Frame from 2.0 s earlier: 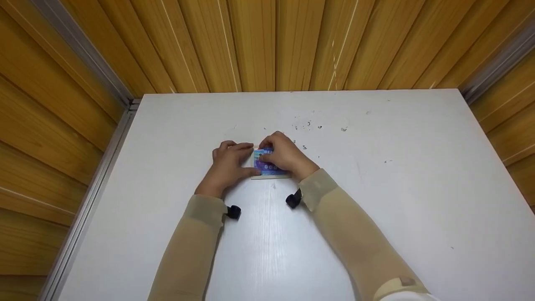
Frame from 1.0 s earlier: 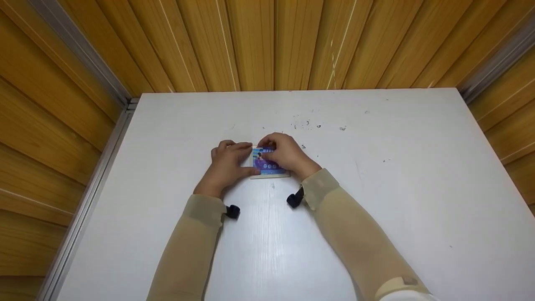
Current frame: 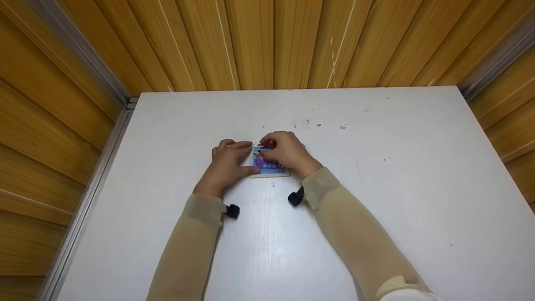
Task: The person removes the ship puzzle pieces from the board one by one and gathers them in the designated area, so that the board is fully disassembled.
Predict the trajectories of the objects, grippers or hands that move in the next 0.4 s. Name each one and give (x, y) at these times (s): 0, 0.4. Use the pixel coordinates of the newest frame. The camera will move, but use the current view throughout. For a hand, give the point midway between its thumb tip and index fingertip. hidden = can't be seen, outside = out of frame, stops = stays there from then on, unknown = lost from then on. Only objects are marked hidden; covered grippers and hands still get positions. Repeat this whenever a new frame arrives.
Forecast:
right hand: (264, 152) (271, 144)

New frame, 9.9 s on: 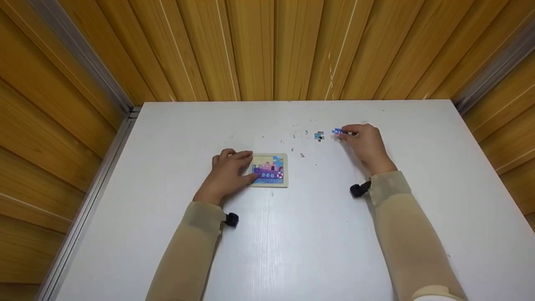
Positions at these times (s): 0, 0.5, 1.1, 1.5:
right hand: (344, 136) (345, 138) (346, 136) (334, 127)

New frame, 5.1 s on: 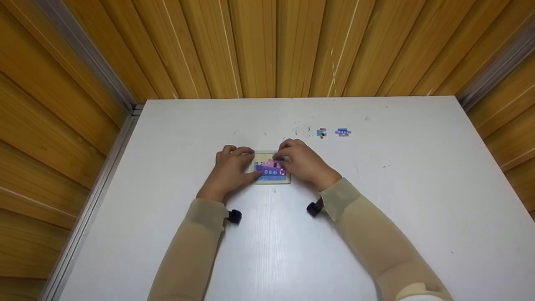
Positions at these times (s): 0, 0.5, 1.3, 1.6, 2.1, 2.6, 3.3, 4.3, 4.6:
sky-blue corner puzzle piece: (282, 158) (280, 156) (278, 155) (278, 153) (286, 144) (319, 136) (358, 127) (367, 133) (366, 133)
right hand: (281, 163) (284, 159) (284, 160) (284, 159) (292, 149) (327, 142) (363, 131) (374, 136) (373, 136)

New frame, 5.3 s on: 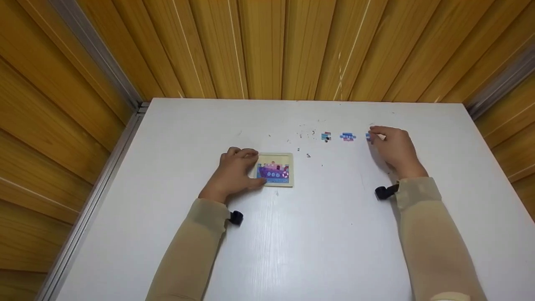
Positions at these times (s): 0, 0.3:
right hand: (374, 135) (354, 134)

